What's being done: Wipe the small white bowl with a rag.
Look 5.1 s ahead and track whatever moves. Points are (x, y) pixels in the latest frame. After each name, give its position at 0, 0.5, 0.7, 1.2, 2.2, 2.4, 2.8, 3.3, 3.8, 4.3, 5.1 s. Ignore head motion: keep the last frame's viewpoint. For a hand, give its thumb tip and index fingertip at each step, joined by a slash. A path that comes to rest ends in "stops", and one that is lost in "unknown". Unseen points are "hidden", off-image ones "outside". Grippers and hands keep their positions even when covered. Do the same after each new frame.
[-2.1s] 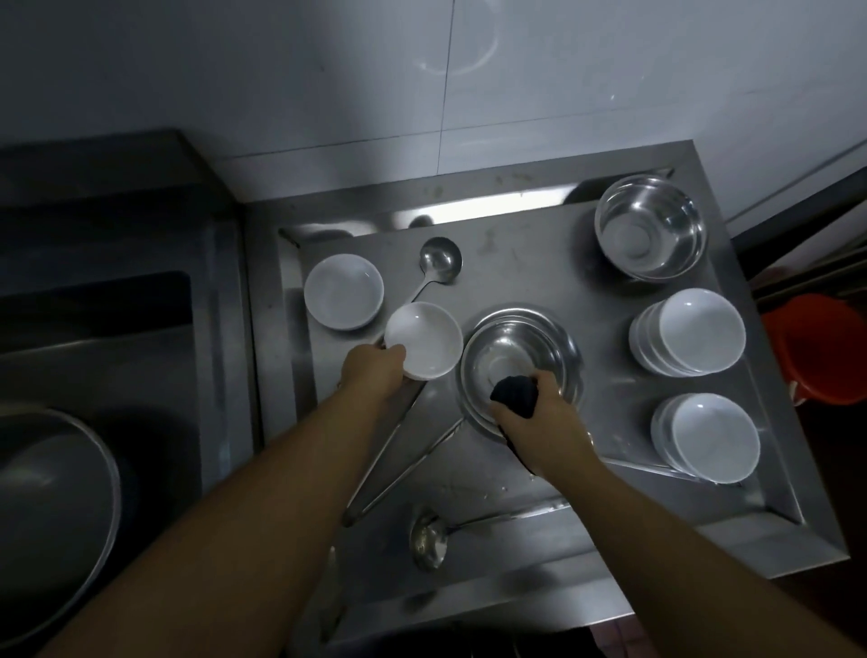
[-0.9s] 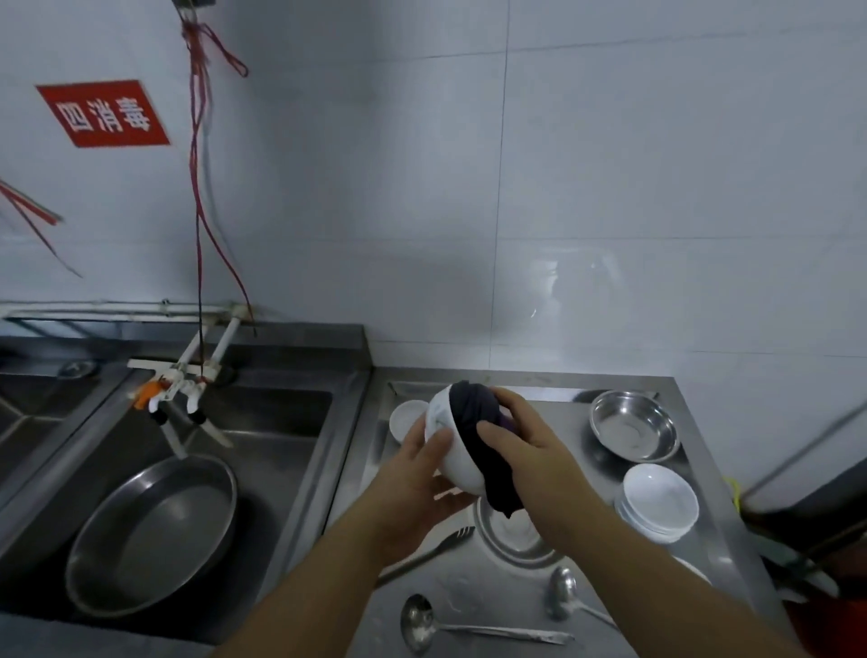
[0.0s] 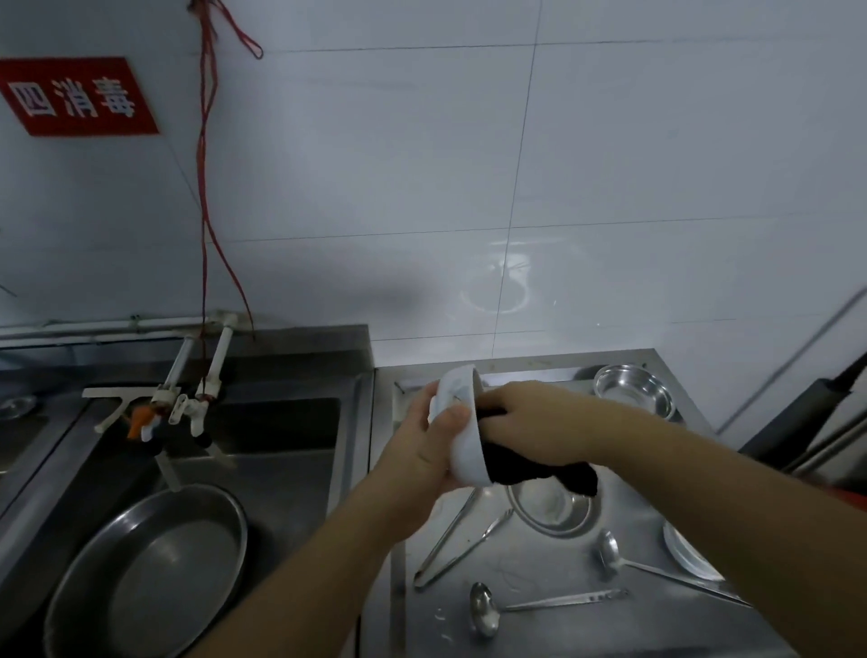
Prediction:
small white bowl: (462, 426) (473, 419) (477, 422) (485, 422) (503, 432) (487, 427) (446, 428) (470, 494) (483, 427) (503, 404) (519, 395)
dark rag with purple patch: (518, 461) (508, 424) (501, 411) (511, 406) (543, 498) (534, 506) (531, 475) (463, 415) (528, 425) (552, 380) (540, 445)
left hand: (471, 403)/(464, 382) (493, 408)/(482, 384) (481, 407)/(474, 380) (499, 401)/(500, 386) (446, 442)/(489, 472) (440, 431)/(470, 433) (429, 417)/(439, 400) (466, 475)/(482, 444) (463, 445)/(479, 416) (478, 400)/(500, 368) (511, 432)/(522, 405)
right hand: (470, 420)/(460, 427) (485, 392)/(478, 371) (481, 422)/(458, 386) (497, 408)/(478, 364) (542, 394)/(505, 416) (533, 403)/(494, 430) (539, 423)/(539, 421) (442, 437)/(443, 392) (528, 363)/(506, 371) (554, 337)/(542, 339) (547, 367)/(525, 375)

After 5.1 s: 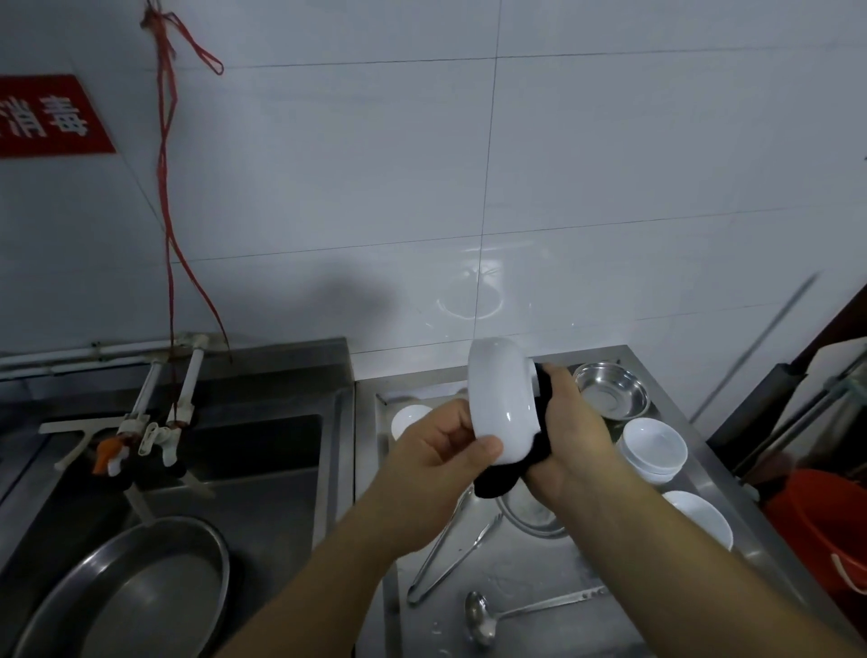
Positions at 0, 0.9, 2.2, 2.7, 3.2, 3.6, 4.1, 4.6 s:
small white bowl: (503, 400) (493, 413) (681, 451) (739, 504) (722, 508) (710, 508) (706, 513) (696, 511)
dark rag with purple patch: (526, 448) (543, 430) (740, 475) (794, 518) (769, 508) (749, 500) (763, 498) (690, 452)
left hand: (498, 437)/(506, 410) (514, 463)/(507, 467) (628, 452)/(633, 440) (696, 507)/(689, 499) (676, 513)/(676, 503) (665, 513)/(662, 504) (665, 513)/(654, 505) (616, 492)/(600, 481)
right hand: (527, 371)/(507, 380) (540, 379)/(535, 374) (713, 455)/(714, 445) (768, 516)/(779, 499) (751, 518)/(765, 496) (740, 518)/(742, 494) (752, 509)/(759, 489) (690, 475)/(691, 449)

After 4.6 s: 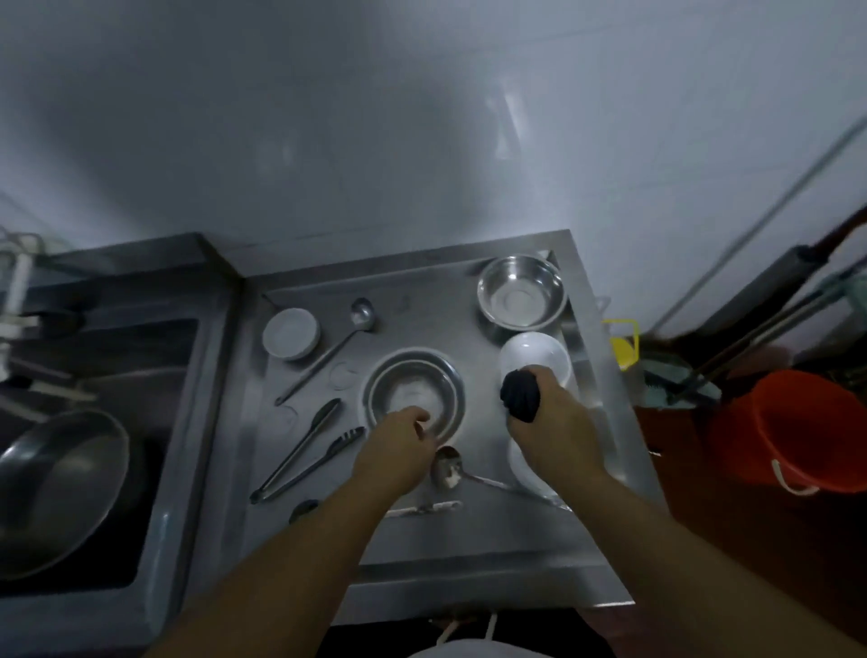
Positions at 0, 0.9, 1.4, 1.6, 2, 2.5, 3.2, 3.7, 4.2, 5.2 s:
small white bowl: (291, 334) (291, 334) (293, 335) (285, 348) (263, 366) (194, 378) (70, 472) (20, 434) (12, 418) (33, 397)
dark rag with purple patch: (520, 393) (339, 381) (351, 391) (340, 385) (289, 375) (179, 383) outside (47, 495) outside (48, 405)
left hand: (431, 430)/(428, 413) (267, 368)/(267, 367) (278, 354)/(282, 361) (271, 358)/(276, 363) (248, 388)/(254, 390) (184, 412)/(216, 397) outside/(89, 432) outside/(23, 368) outside/(36, 370) outside/(33, 325)
right hand: (515, 418)/(519, 391) (338, 393)/(341, 369) (341, 405)/(351, 380) (328, 397)/(339, 374) (276, 342)/(296, 338) (162, 395)/(162, 347) (1, 525)/outside outside/(30, 452) outside outside/(35, 375)

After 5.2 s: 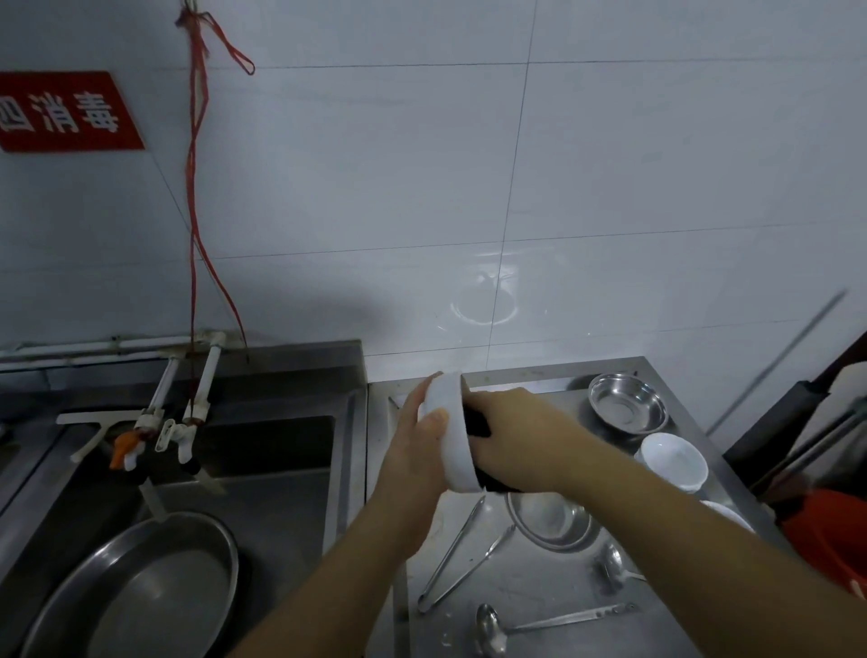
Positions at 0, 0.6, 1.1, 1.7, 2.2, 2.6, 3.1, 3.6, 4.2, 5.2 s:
small white bowl: (452, 433) (472, 442) (486, 424) (448, 429) (476, 487) (484, 440) (494, 435) (507, 429) (512, 423) (491, 406)
dark rag with purple patch: (480, 437) (526, 467) (523, 495) (533, 438) (479, 409) (522, 398) (532, 409) (541, 442) (546, 443) (533, 430)
left hand: (450, 407)/(444, 379) (494, 456)/(465, 374) (439, 433)/(470, 438) (430, 417)/(439, 402) (473, 461)/(486, 434) (467, 445)/(485, 419) (479, 415)/(490, 392) (498, 437)/(506, 395) (496, 426)/(502, 392) (512, 445)/(505, 455)
right hand: (452, 430)/(448, 417) (495, 390)/(462, 411) (526, 379)/(478, 403) (541, 388)/(529, 387) (460, 424)/(464, 381) (522, 358)/(501, 361) (532, 356)/(515, 363) (531, 371)/(513, 389) (535, 375)/(519, 390) (537, 383)/(528, 379)

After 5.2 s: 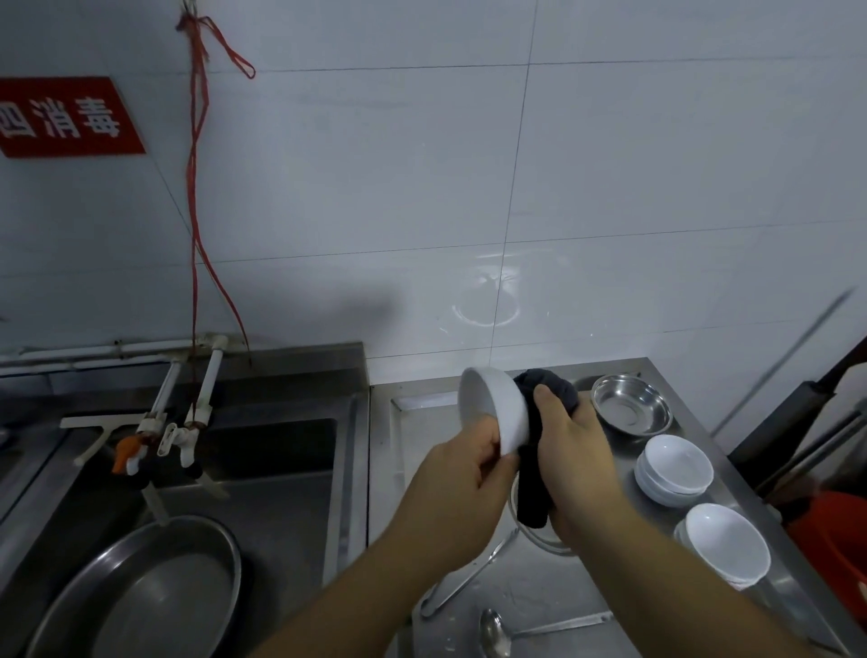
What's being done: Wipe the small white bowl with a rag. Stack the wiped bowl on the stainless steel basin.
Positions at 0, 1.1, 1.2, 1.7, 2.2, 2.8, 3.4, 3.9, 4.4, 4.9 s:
small white bowl: (493, 410) (603, 477) (623, 482) (735, 480) (752, 515) (735, 536) stops
dark rag with purple patch: (536, 434) (660, 524) (684, 526) (817, 510) (808, 507) (784, 522) (810, 532) (809, 608) outside outside
left hand: (515, 450)/(508, 460) (549, 479)/(558, 468) (572, 481)/(575, 468) (689, 477)/(687, 469) (717, 508)/(715, 495) (696, 531)/(696, 523) (688, 544)/(683, 539) (693, 627)/(697, 631) (654, 649)/(647, 650) (663, 565)/(670, 578)
right hand: (540, 387)/(531, 383) (647, 460)/(643, 461) (668, 473)/(666, 472) (794, 475)/(792, 470) (793, 516)/(816, 504) (782, 544)/(805, 526) (803, 545)/(817, 530) (814, 627)/(809, 597) outside/(686, 634) (804, 598)/(799, 615)

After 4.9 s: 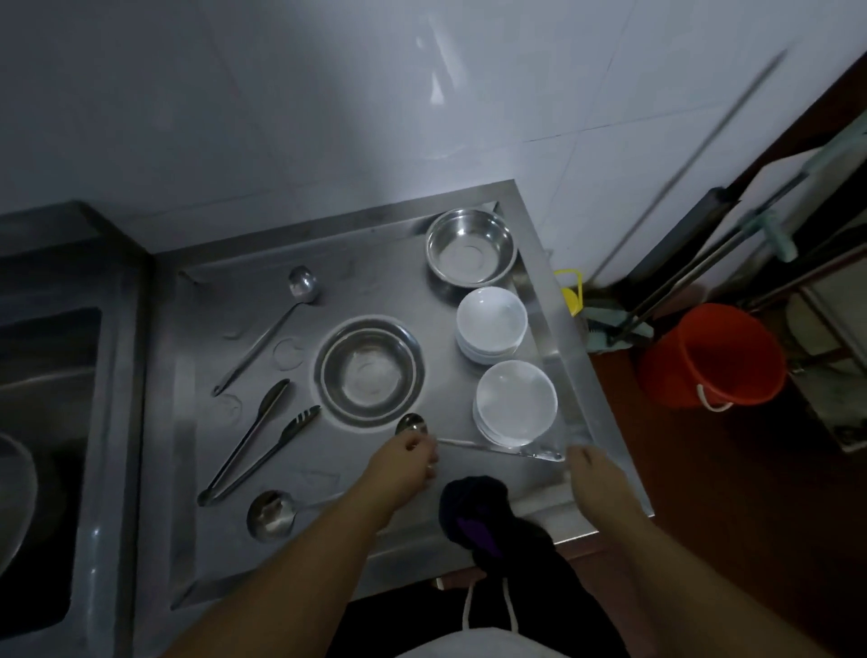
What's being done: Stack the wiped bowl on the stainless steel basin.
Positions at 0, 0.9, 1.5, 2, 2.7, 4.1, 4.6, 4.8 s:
small white bowl: (516, 400) (517, 401) (530, 289) (480, 181) (471, 215) (488, 199) hidden hidden
stack of white bowls: (513, 407) (518, 403) (537, 294) (485, 188) (473, 217) (493, 203) stops
stack of white bowls: (490, 324) (490, 324) (490, 324) (490, 324) (490, 324) (494, 268) (482, 170) (477, 177)
left hand: (430, 441)/(436, 452) (476, 391)/(497, 406) (475, 280)/(496, 307) (444, 163)/(459, 195) (442, 207)/(456, 226) (448, 269)/(463, 277) (445, 152)/(450, 176) (444, 162)/(451, 185)
right hand: (572, 451)/(565, 465) (544, 385)/(529, 396) (585, 244)/(541, 291) (517, 151)/(502, 202) (495, 200)/(490, 219) (529, 247)/(508, 264) (522, 144)/(506, 181) (513, 154)/(503, 191)

